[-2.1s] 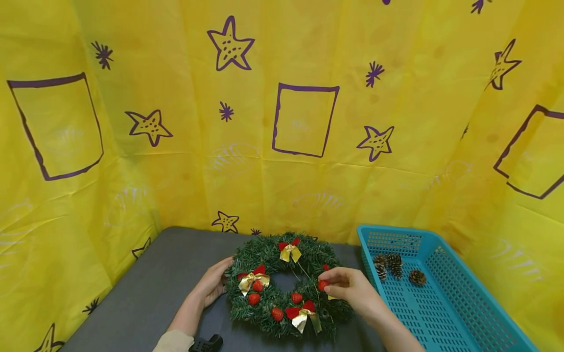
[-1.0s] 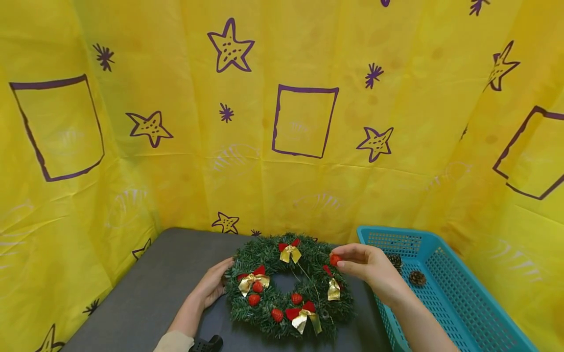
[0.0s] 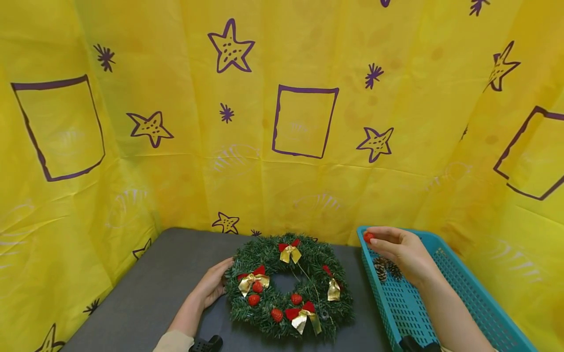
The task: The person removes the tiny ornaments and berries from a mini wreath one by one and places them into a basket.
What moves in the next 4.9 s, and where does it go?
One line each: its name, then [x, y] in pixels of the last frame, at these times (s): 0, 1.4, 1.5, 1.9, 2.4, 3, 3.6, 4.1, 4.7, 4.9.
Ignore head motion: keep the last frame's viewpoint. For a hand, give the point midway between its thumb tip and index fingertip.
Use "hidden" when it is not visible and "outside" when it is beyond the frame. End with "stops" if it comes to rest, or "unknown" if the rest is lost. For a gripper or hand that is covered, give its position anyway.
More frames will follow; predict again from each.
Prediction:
small red strawberry ornament: [368, 237] [393, 245] [393, 247] [395, 256] [386, 272] stops
right hand: [366, 235] [388, 246] [389, 249] [392, 256] [394, 257] [394, 253] [395, 239] [391, 226] [359, 223] [350, 228]

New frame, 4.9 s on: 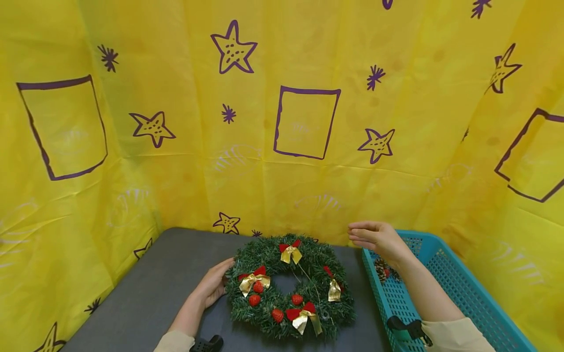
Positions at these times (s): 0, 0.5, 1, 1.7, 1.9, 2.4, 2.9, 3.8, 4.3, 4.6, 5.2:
small red strawberry ornament: [297, 298] [297, 298] [297, 298] [297, 298] [297, 298] [297, 299] [296, 300] [296, 299] [296, 292] [297, 284] [303, 269]
right hand: [351, 229] [329, 242] [307, 259] [294, 283] [293, 289] [293, 299] [293, 304] [292, 304] [292, 295] [293, 286] [300, 270]

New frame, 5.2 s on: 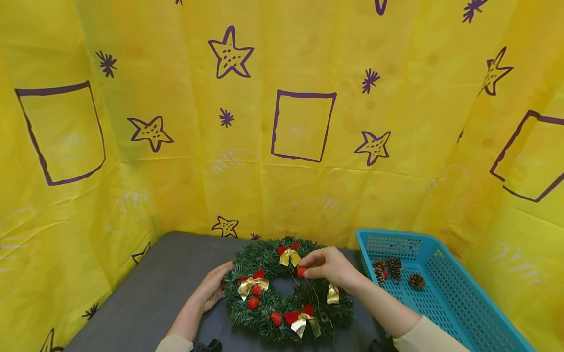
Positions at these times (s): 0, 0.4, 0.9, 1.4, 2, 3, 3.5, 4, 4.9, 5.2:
small red strawberry ornament: [301, 272] [312, 255] [334, 238] [359, 229] [382, 240] [394, 260] [394, 266] [394, 271] [411, 344] [411, 344]
right hand: [298, 272] [308, 255] [332, 238] [358, 229] [379, 240] [394, 260] [393, 267] [394, 271] [395, 263] [394, 260]

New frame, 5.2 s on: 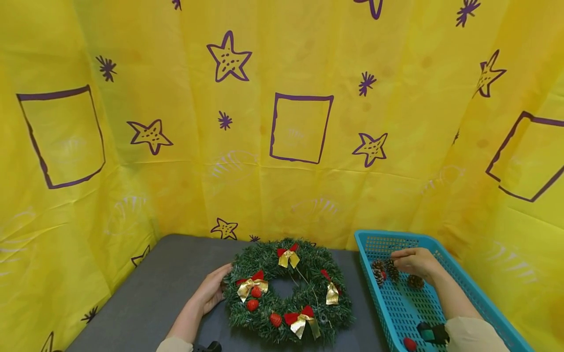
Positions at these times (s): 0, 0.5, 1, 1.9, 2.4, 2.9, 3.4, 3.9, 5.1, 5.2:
right hand: [393, 260] [390, 246] [370, 231] [328, 247] [305, 268] [285, 286] [275, 296] [272, 309] [271, 323] [271, 322]

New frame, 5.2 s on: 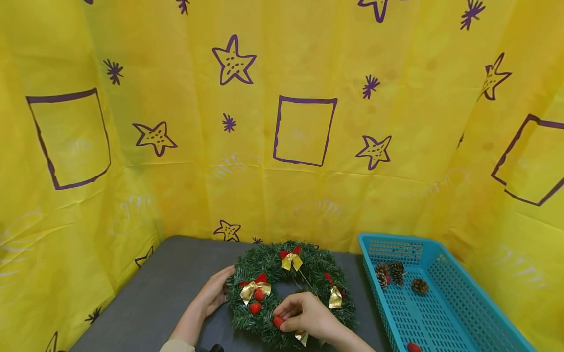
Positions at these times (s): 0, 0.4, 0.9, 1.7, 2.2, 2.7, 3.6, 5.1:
small red strawberry ornament: [279, 322] [281, 316] [293, 295] [300, 285] [313, 266] [332, 251] [379, 240] [407, 257]
right hand: [274, 325] [274, 317] [288, 296] [294, 284] [308, 267] [328, 251] [375, 238] [400, 256]

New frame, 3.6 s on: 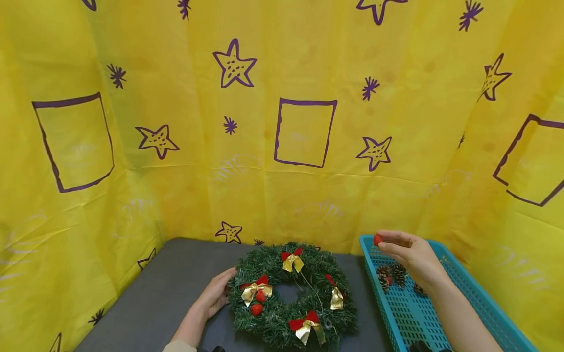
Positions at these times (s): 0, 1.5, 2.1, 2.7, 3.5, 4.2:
small red strawberry ornament: [378, 240] [408, 257] [407, 337] stops
right hand: [375, 239] [402, 257] [403, 256] [401, 251] [399, 238] [375, 231]

